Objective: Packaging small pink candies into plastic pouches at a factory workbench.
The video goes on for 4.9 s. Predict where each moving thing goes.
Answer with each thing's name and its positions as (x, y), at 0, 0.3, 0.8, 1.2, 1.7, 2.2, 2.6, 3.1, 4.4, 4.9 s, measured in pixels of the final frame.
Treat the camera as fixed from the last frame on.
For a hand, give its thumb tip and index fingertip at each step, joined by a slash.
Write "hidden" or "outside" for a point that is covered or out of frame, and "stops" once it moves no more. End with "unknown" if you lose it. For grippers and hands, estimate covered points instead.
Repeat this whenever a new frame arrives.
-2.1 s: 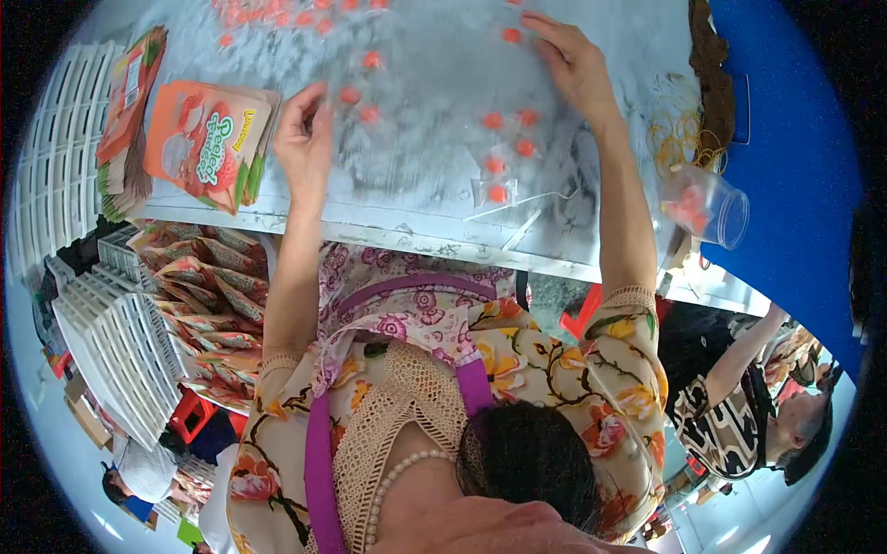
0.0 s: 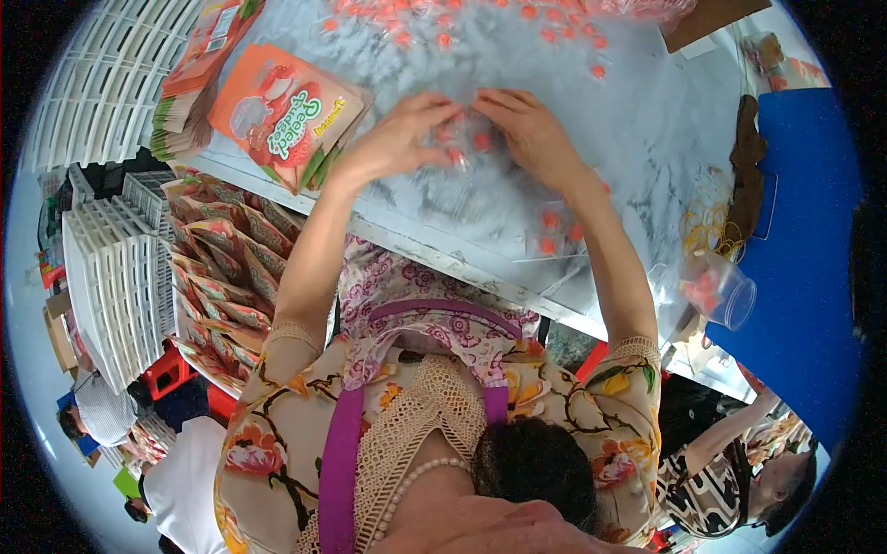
bunch of wrapped pink candies: (561, 226) (534, 201) (526, 191) (526, 191) (526, 191) (521, 176) (531, 187) (515, 160) (493, 149) (451, 143)
left hand: (441, 140)/(458, 102) (489, 193)/(503, 147) (413, 48)/(415, 15) (393, 61)/(411, 33) (407, 74)/(420, 42) (461, 159)/(461, 102) (541, 169)/(544, 134) (502, 105)/(521, 101) (325, 123)/(317, 135) (330, 141)/(325, 130)
right hand: (512, 127)/(478, 100) (548, 175)/(519, 146) (458, 34)/(440, 10) (492, 54)/(465, 38) (477, 62)/(453, 49) (555, 222)/(597, 161) (503, 229)/(561, 146) (495, 186)/(515, 131) (472, 145)/(471, 128) (429, 146)/(425, 126)

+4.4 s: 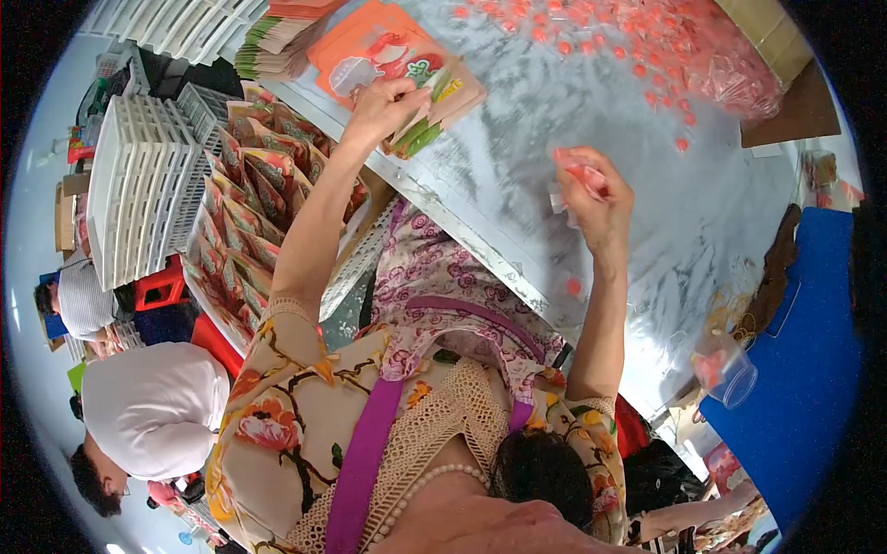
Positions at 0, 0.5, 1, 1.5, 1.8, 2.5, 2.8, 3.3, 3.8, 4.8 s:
orange printed candy pouch: (398, 72) (398, 71) (445, 83) (462, 74) (489, 75) (515, 83) (526, 80) (529, 83) (524, 81) (532, 76)
bunch of wrapped pink candies: (581, 180) (550, 162) (525, 152) (536, 157) (557, 182) (553, 184) (554, 197) (573, 198) (579, 177) (575, 182)
left hand: (427, 100)/(413, 107) (424, 118)/(423, 106) (461, 128)/(469, 115) (515, 118)/(521, 107) (532, 139)/(551, 121) (565, 149)/(577, 134) (561, 171)/(586, 162) (559, 164)/(591, 150) (577, 155)/(599, 143) (588, 141)/(601, 128)
right hand: (564, 171)/(568, 154) (530, 156)/(532, 137) (502, 147)/(507, 122) (520, 147)/(526, 135) (556, 142)/(547, 141) (561, 155)/(557, 143) (565, 150)/(553, 147) (589, 179)/(586, 166) (573, 160)/(570, 146) (593, 143)/(590, 125)

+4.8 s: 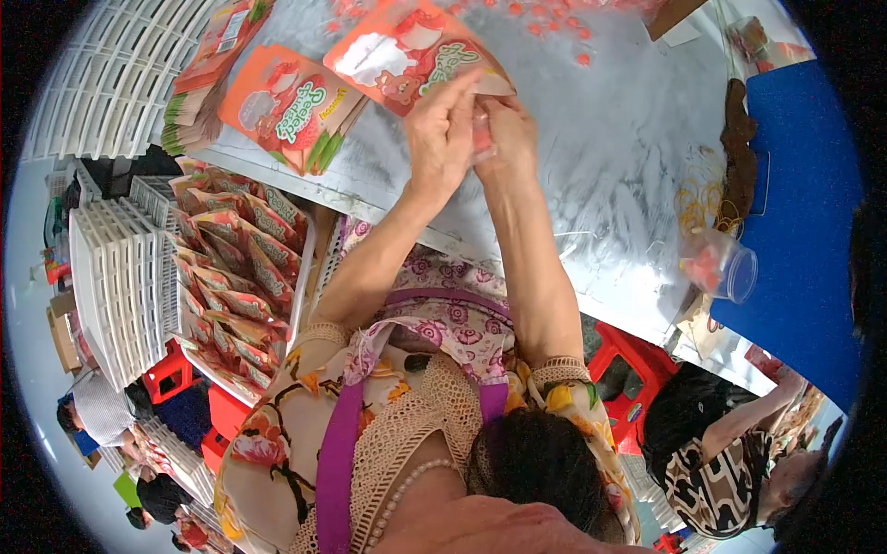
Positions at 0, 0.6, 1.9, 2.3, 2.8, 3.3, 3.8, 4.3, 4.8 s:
orange printed candy pouch: (416, 58) (428, 78) (466, 123) (471, 101) (483, 110) (468, 108) (502, 110) (482, 130) (469, 156)
bunch of wrapped pink candies: (481, 136) hidden hidden (463, 93) (474, 101) (460, 106) hidden hidden hidden
single wrapped pink candy: hidden hidden (516, 235) (516, 235) (628, 150) hidden hidden hidden hidden
left hand: (469, 92)/(478, 75) (477, 94)/(483, 76) (443, 46)/(459, 52) (386, 56)/(406, 59) (407, 78)/(425, 80) (401, 91)/(418, 91) (430, 89)/(437, 81) (459, 126)/(463, 108) (463, 142)/(450, 132)
right hand: (483, 93)/(476, 78) (484, 92)/(481, 80) (491, 79)/(478, 54) (574, 182)/(573, 163) (615, 164)/(622, 152) (517, 151)/(533, 126) (580, 126)/(586, 126) (531, 127)/(545, 95) (489, 142)/(514, 124)

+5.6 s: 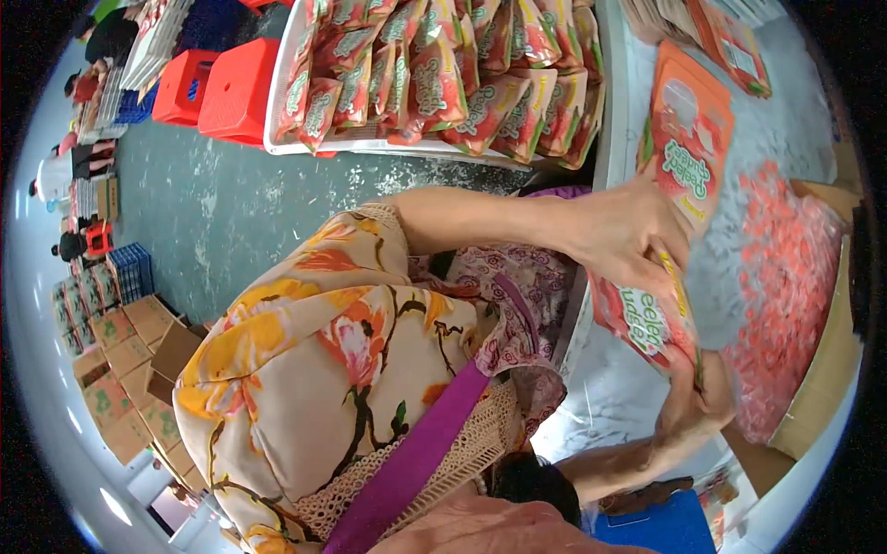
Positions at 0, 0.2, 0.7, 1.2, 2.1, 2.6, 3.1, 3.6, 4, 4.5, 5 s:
orange printed candy pouch: (646, 312) (594, 257) outside (443, 1) hidden hidden hidden hidden hidden hidden hidden
bunch of wrapped pink candies: hidden hidden hidden hidden (732, 385) (672, 359) (657, 370) (652, 360) (645, 349) (624, 377) (624, 377)
left hand: (660, 309)/(659, 282) (591, 235)/(591, 215) (435, 27)/(422, 24) (380, 18)/(375, 19) (605, 166)/(622, 165) (652, 296)/(663, 303) (661, 330)/(685, 340) (649, 329)/(675, 335) (649, 322)/(678, 331) (645, 323)/(664, 328) (686, 303)/(703, 306)
right hand: (677, 348)/(691, 361) (625, 273)/(637, 263) (556, 4)/(565, 3) (458, 2)/(462, 3) (741, 375)/(748, 372) (688, 377)/(691, 365) (634, 403)/(656, 406) (627, 366)/(671, 372) (634, 349)/(672, 356) (633, 450)/(642, 445) (650, 432)/(660, 429)

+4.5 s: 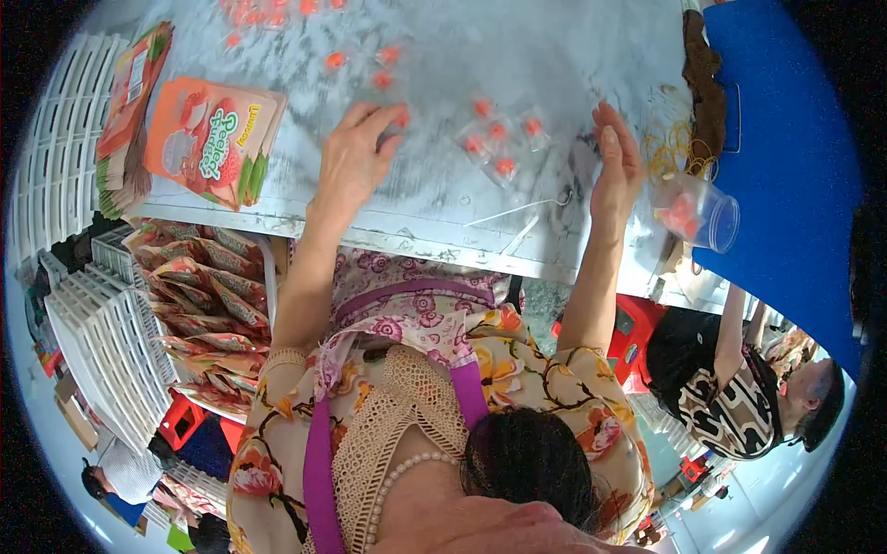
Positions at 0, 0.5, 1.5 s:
left hand: (398, 138)/(404, 108) (364, 87)/(369, 57) (330, 46)/(348, 18)
right hand: (604, 130)/(606, 107) (570, 105)/(573, 83) (370, 7)/(352, 7)

